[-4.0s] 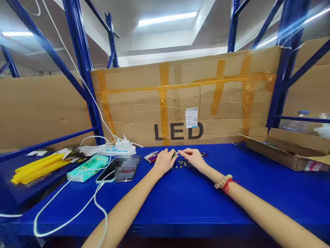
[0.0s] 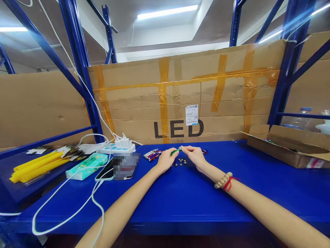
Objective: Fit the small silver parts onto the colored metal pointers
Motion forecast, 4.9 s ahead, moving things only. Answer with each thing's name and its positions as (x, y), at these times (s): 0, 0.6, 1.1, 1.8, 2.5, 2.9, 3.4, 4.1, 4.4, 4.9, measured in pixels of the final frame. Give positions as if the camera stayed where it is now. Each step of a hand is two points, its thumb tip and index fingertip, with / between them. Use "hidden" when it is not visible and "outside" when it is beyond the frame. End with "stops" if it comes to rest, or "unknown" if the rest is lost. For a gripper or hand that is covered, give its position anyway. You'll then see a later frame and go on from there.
green metal pointer: (175, 152) (174, 153) hidden hidden (170, 163) stops
red metal pointer: hidden hidden hidden hidden (161, 152) (163, 148) (167, 149) (174, 150) (176, 150) (179, 153)
small silver cap: (180, 147) (186, 144) (184, 146) (192, 150) hidden hidden hidden hidden hidden hidden
left hand: (179, 151)/(180, 155) (175, 153)/(177, 152) (175, 156)/(178, 155) (168, 158)/(168, 155) (161, 154)/(157, 152) (164, 147)/(161, 149) (167, 147)/(165, 149) (173, 149)/(173, 148) (175, 150)/(176, 150) (169, 147)/(168, 151)
right hand: (181, 147)/(180, 148) (185, 142)/(184, 145) (184, 145)/(182, 147) (194, 150)/(192, 151) (194, 150)/(192, 151) (198, 144)/(196, 145) (191, 153)/(189, 154) (176, 155)/(176, 153) (177, 154)/(177, 154) (183, 146)/(180, 149)

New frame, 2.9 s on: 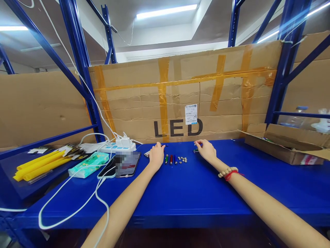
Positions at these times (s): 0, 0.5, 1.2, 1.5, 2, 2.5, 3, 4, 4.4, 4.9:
red metal pointer: (163, 147) (167, 148) (174, 148) (176, 149) (179, 151) (184, 145) (181, 145) (178, 149) stops
left hand: (164, 146)/(161, 148) (167, 146)/(165, 147) (173, 147)/(173, 147) (175, 149)/(176, 149) (169, 146)/(168, 150) (166, 151)/(169, 149) (171, 155)/(172, 154) (170, 150)/(174, 149) (168, 151)/(170, 150) (173, 153)/(175, 154)
right hand: (197, 143)/(195, 144) (190, 151)/(188, 152) (176, 154)/(175, 151) (177, 153)/(177, 152) (182, 144)/(180, 148) (187, 140)/(183, 141) (186, 142)/(181, 142) (180, 149)/(174, 144) (179, 149)/(174, 146) (179, 148)/(174, 147)

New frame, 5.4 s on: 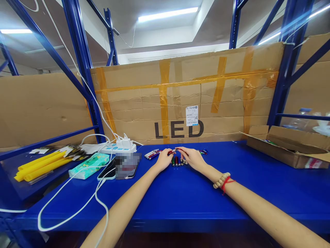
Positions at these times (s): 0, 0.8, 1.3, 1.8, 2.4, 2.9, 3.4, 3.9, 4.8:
left hand: (171, 154)/(176, 154) (170, 154)/(175, 153) (170, 151)/(173, 153) (171, 145)/(172, 150) (173, 147)/(173, 147) (172, 145)/(169, 144) (175, 147)/(173, 148) (179, 149)/(178, 155) (174, 145)/(172, 152)

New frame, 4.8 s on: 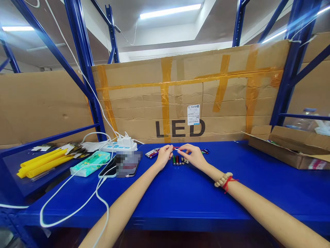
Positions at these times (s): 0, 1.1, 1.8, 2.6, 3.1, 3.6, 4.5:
left hand: (175, 144)/(173, 151) (180, 145)/(177, 150) (180, 146)/(177, 155) (176, 146)/(175, 151) (176, 148)/(174, 155) (176, 149)/(174, 154) (179, 150)/(180, 151)

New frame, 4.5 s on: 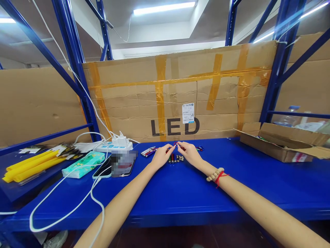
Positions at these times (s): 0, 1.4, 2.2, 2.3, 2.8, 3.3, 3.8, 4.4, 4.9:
red metal pointer: (174, 146) (168, 159) stops
blue-purple metal pointer: hidden hidden (157, 149) (158, 149) (160, 144) (174, 147) (173, 146) (173, 145) (176, 144)
left hand: (174, 148)/(175, 149) (158, 152)/(156, 147) (156, 152)/(153, 148) (155, 151)/(153, 148) (160, 145)/(159, 144) (172, 148)/(174, 146) (172, 148)/(171, 145) (169, 148)/(169, 147) (171, 147)/(172, 146)
right hand: (178, 146)/(175, 146) (191, 148)/(187, 148) (185, 150)/(182, 150) (185, 150)/(182, 150) (182, 149)/(179, 147) (173, 153)/(174, 152) (175, 148)/(172, 147) (176, 147)/(172, 144) (178, 141)/(175, 144)

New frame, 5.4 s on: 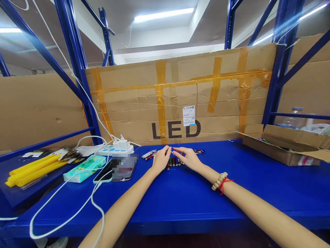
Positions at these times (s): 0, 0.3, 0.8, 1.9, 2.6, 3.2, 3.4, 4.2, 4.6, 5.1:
left hand: (171, 148)/(172, 153) (172, 149)/(173, 153) (173, 150)/(173, 156) (175, 152)/(176, 151) (176, 153)/(175, 152) (172, 152)/(170, 150) (171, 151)/(169, 149) (174, 153)/(173, 151) (174, 152)/(174, 151) (177, 157)/(177, 155)
right hand: (173, 153)/(171, 149) (174, 153)/(172, 148) (175, 157)/(174, 154) (180, 148)/(177, 147) (180, 147)/(178, 147) (197, 149)/(199, 151) (200, 148)/(202, 150) (177, 147)/(175, 151) (186, 146)/(185, 148) (190, 154)/(191, 154)

